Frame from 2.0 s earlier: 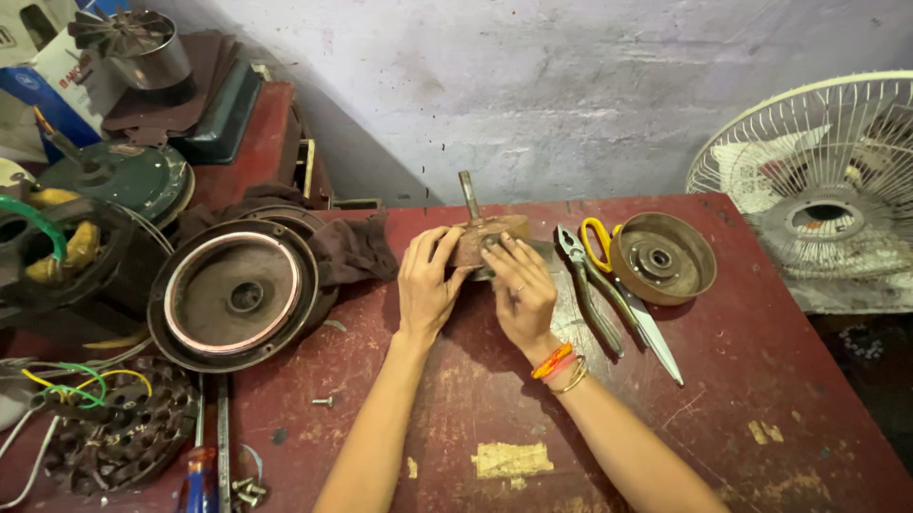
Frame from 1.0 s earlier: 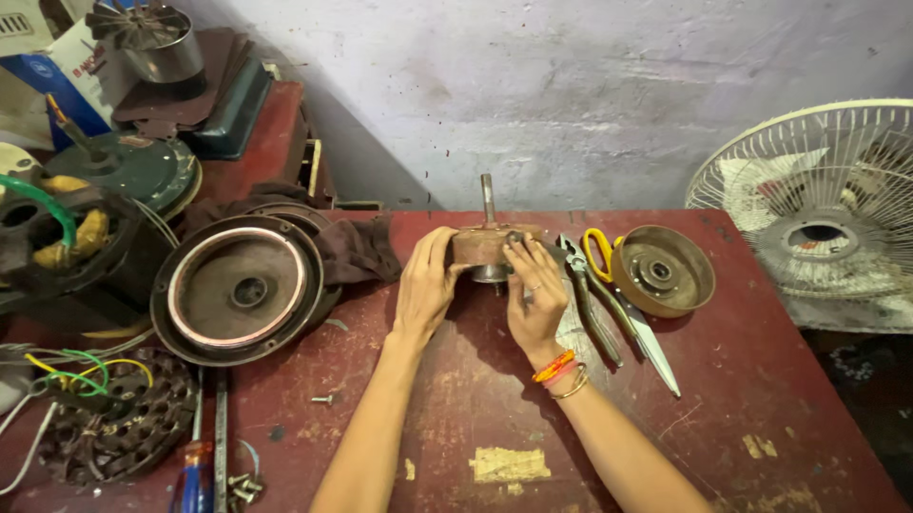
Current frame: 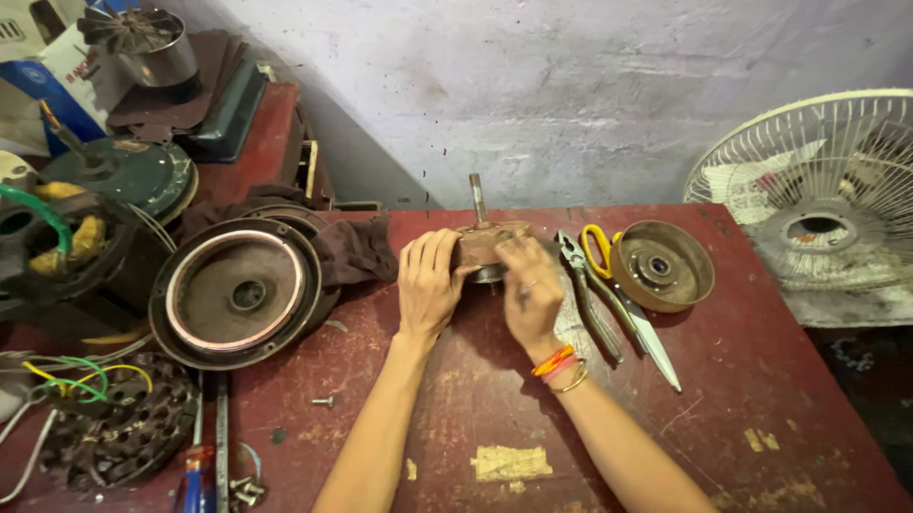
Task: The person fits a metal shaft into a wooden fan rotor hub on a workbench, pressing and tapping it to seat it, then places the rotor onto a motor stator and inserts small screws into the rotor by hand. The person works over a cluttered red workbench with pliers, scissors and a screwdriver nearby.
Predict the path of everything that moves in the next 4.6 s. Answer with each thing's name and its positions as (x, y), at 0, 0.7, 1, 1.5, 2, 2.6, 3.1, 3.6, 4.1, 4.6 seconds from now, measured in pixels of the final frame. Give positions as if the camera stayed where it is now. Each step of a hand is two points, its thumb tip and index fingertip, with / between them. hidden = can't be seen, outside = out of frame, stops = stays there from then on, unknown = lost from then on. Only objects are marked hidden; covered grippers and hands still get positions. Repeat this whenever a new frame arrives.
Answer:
rusty round motor cover with rotor and shaft: (488, 248) (489, 248) (489, 247) (488, 249) (456, 244) (457, 249) (467, 245) stops
small piece of brown sandpaper: (531, 256) (527, 260) (526, 257) (533, 260) (529, 251) (494, 266) (500, 262) (501, 254) (500, 266) (502, 253)
left hand: (476, 261)/(453, 231) (472, 264)/(451, 232) (476, 272)/(458, 231) (461, 262)/(456, 232) (430, 241)/(413, 231) (421, 239)/(426, 222) (446, 231)/(440, 242) (439, 234)/(432, 247) (446, 238)/(434, 237) (451, 237)/(438, 235)
right hand: (514, 264)/(501, 245) (531, 257)/(527, 231) (528, 257)/(521, 234) (550, 248)/(552, 225) (535, 254)/(531, 235) (486, 269)/(489, 245) (494, 263)/(493, 240) (478, 283)/(467, 262) (490, 272)/(491, 246) (480, 279)/(475, 264)

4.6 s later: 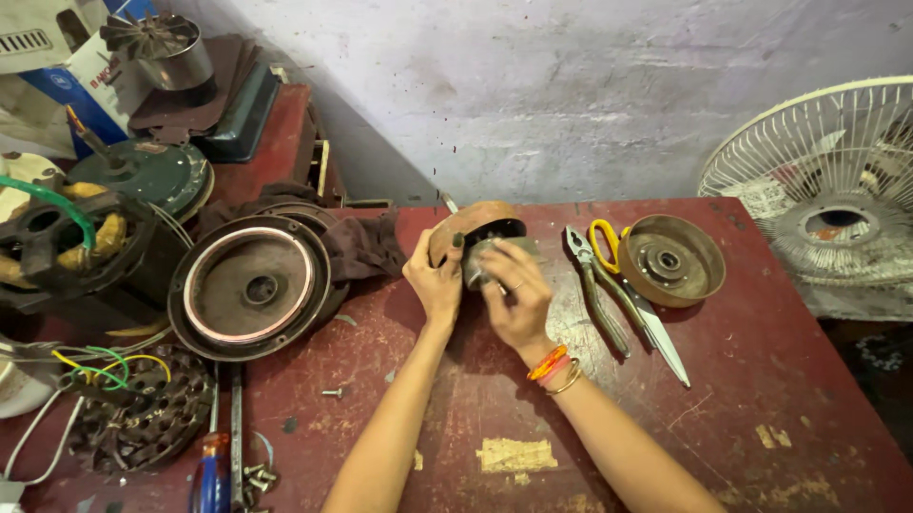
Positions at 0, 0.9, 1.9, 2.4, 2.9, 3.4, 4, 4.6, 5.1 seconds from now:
rusty round motor cover with rotor and shaft: (476, 239) (474, 242) (475, 243) (477, 243) (476, 242) (477, 243) (475, 245) (494, 253) (481, 247)
small piece of brown sandpaper: (511, 249) (507, 250) (499, 258) (520, 266) (491, 259) (517, 262) (502, 281) (525, 285) (517, 262)
left hand: (460, 233)/(447, 232) (452, 233)/(445, 228) (456, 235)/(445, 229) (457, 236)/(447, 230) (458, 234)/(448, 228) (462, 238)/(448, 229) (442, 240)/(442, 224) (470, 236)/(477, 222) (452, 232)/(463, 229)
right hand: (489, 275)/(484, 260) (483, 287)/(480, 265) (496, 278)/(487, 254) (516, 264)/(512, 238) (482, 290)/(476, 262) (521, 260)/(508, 242) (476, 295)/(490, 242) (502, 290)/(510, 235) (506, 261)/(501, 237)

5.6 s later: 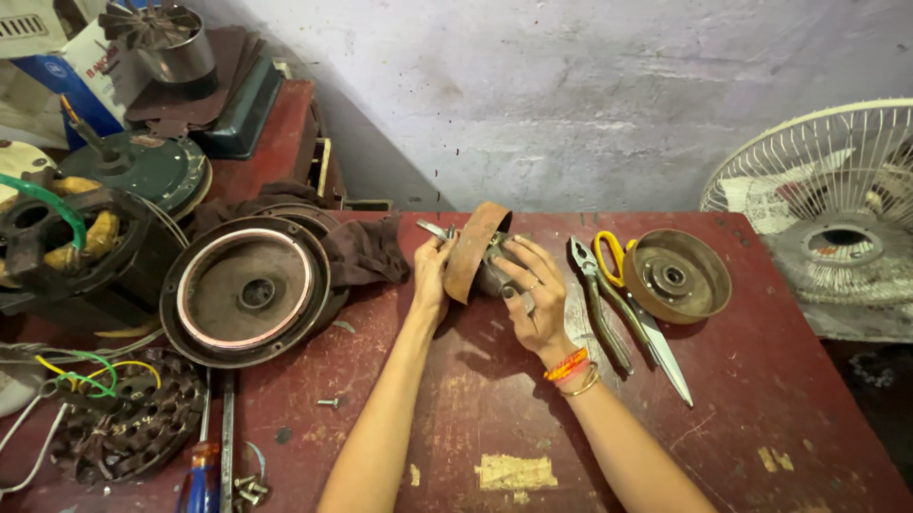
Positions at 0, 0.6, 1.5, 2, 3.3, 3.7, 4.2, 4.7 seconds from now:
small piece of brown sandpaper: (514, 282) (516, 281) (529, 283) (521, 266) (534, 247) (522, 277) (519, 283) (526, 259)
right hand: (506, 283)/(497, 255) (506, 282)/(502, 250) (514, 277)/(507, 244) (522, 268)/(511, 244) (499, 283)/(499, 255) (502, 278)/(508, 245) (502, 284)/(501, 253) (524, 263)/(518, 235)

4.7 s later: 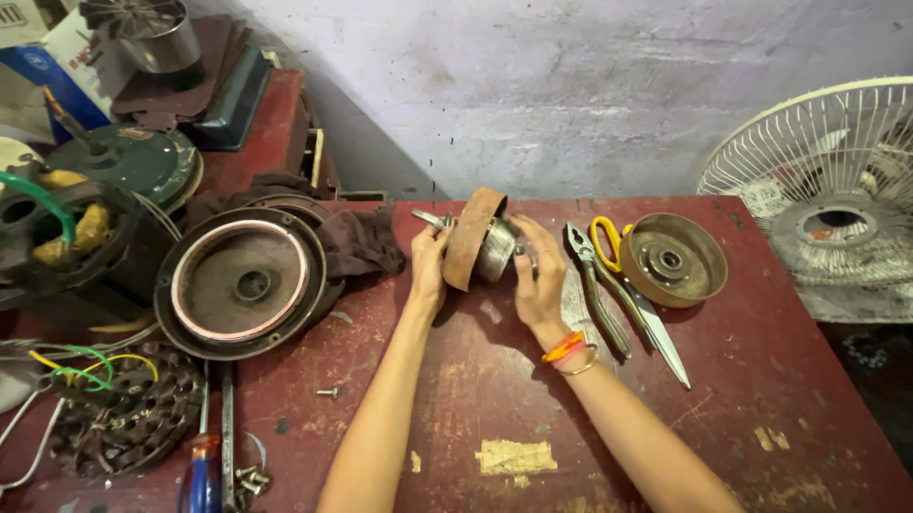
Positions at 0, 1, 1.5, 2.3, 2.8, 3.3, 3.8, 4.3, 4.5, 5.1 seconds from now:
small piece of brown sandpaper: (522, 247) (517, 245) (525, 245) (528, 215) (532, 227) (535, 222) (533, 221) (537, 221) (536, 219) (527, 218)
left hand: (450, 223)/(461, 219) (451, 220)/(462, 217) (473, 240)/(472, 190) (485, 273)/(463, 186) (484, 267)/(461, 182) (485, 266)/(463, 183) (485, 265)/(461, 183) (487, 264)/(461, 181) (489, 278)/(457, 180) (495, 278)/(446, 175)
right hand: (520, 251)/(514, 223) (503, 256)/(509, 223) (512, 257)/(513, 210) (515, 245)/(507, 224) (529, 238)/(519, 217) (507, 249)/(497, 239) (504, 253)/(496, 242) (509, 248)/(499, 234) (503, 250)/(495, 238) (517, 237)/(507, 220)

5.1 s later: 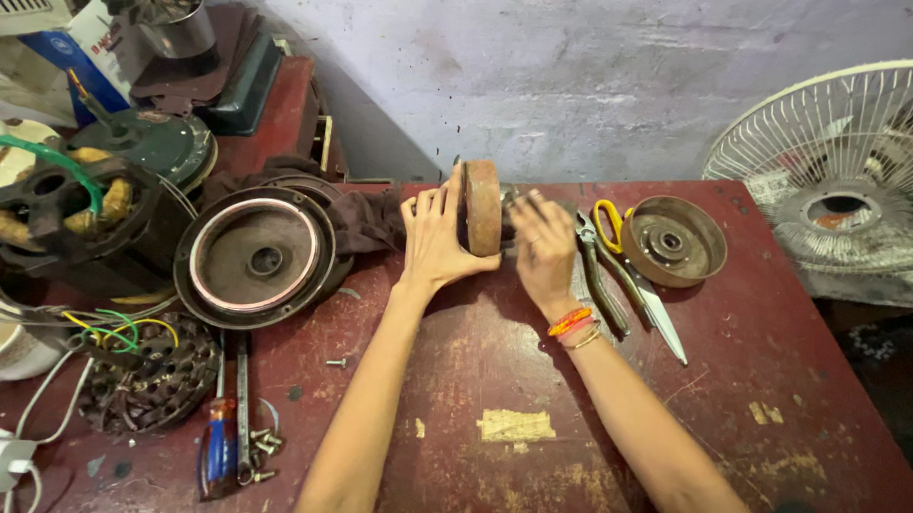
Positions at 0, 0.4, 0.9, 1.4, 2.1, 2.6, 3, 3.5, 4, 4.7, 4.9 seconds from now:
small piece of brown sandpaper: (532, 204) (545, 212) (532, 207) (527, 204) (528, 202) (528, 201) (542, 210) (544, 210) (545, 209) (562, 220) (540, 226)
left hand: (499, 263)/(452, 160) (494, 270)/(458, 163) (496, 265)/(458, 162) (496, 263)/(457, 161) (498, 262)/(459, 160) (496, 263)/(457, 161) (495, 266)/(457, 163) (496, 263)/(458, 164) (498, 262)/(458, 164) (492, 260)/(464, 166) (483, 255)/(469, 172)
right hand: (521, 222)/(512, 206) (511, 230)/(502, 220) (516, 227)/(506, 211) (520, 226)/(510, 208) (521, 226)/(508, 210) (522, 225)/(510, 205) (520, 231)/(504, 217) (518, 231)/(502, 216) (516, 227)/(504, 207) (562, 217)/(558, 193) (537, 225)/(534, 208)

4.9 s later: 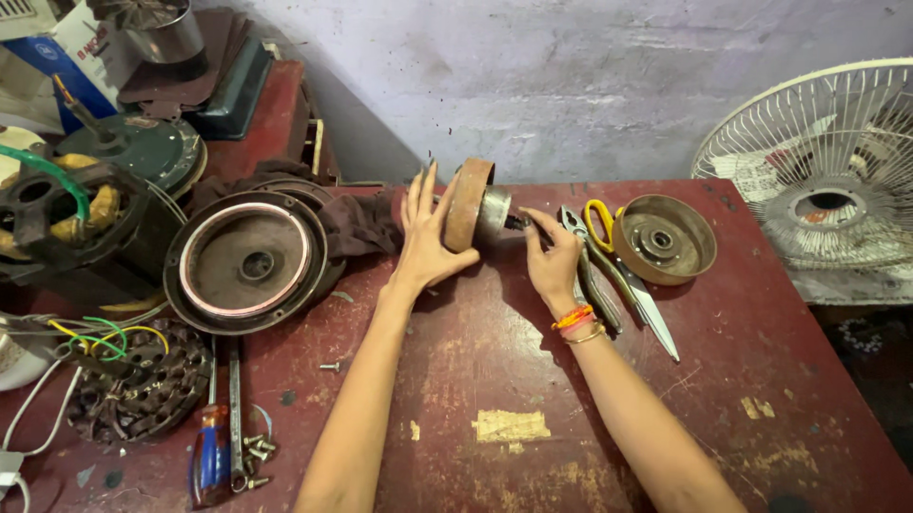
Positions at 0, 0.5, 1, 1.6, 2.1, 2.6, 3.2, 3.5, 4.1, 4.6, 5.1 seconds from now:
rusty round motor cover with rotor and shaft: (472, 208) (477, 213) (486, 223) (492, 219) (490, 226) stops
small piece of brown sandpaper: (532, 227) (534, 233) (558, 222) (528, 170) (512, 220) (492, 225) (492, 215) (496, 210) (492, 205) (489, 208) (484, 216)
left hand: (476, 256)/(461, 174) (449, 204)/(462, 190) (480, 212)/(490, 193) (487, 215)/(447, 177) (475, 226)/(466, 181) (496, 270)/(487, 201) (498, 270)/(490, 215) (495, 271)/(489, 211) (497, 272)/(492, 210) (502, 271)/(490, 208) (497, 272)/(489, 217)
right hand: (530, 226)/(527, 209) (523, 229)/(522, 215) (572, 198)/(574, 193) (547, 171)/(535, 163) (528, 221)/(520, 211) (505, 234)/(489, 218) (501, 205)/(488, 223) (498, 194)/(513, 224) (495, 195)/(487, 208) (492, 194)/(485, 193) (481, 206)/(492, 227)

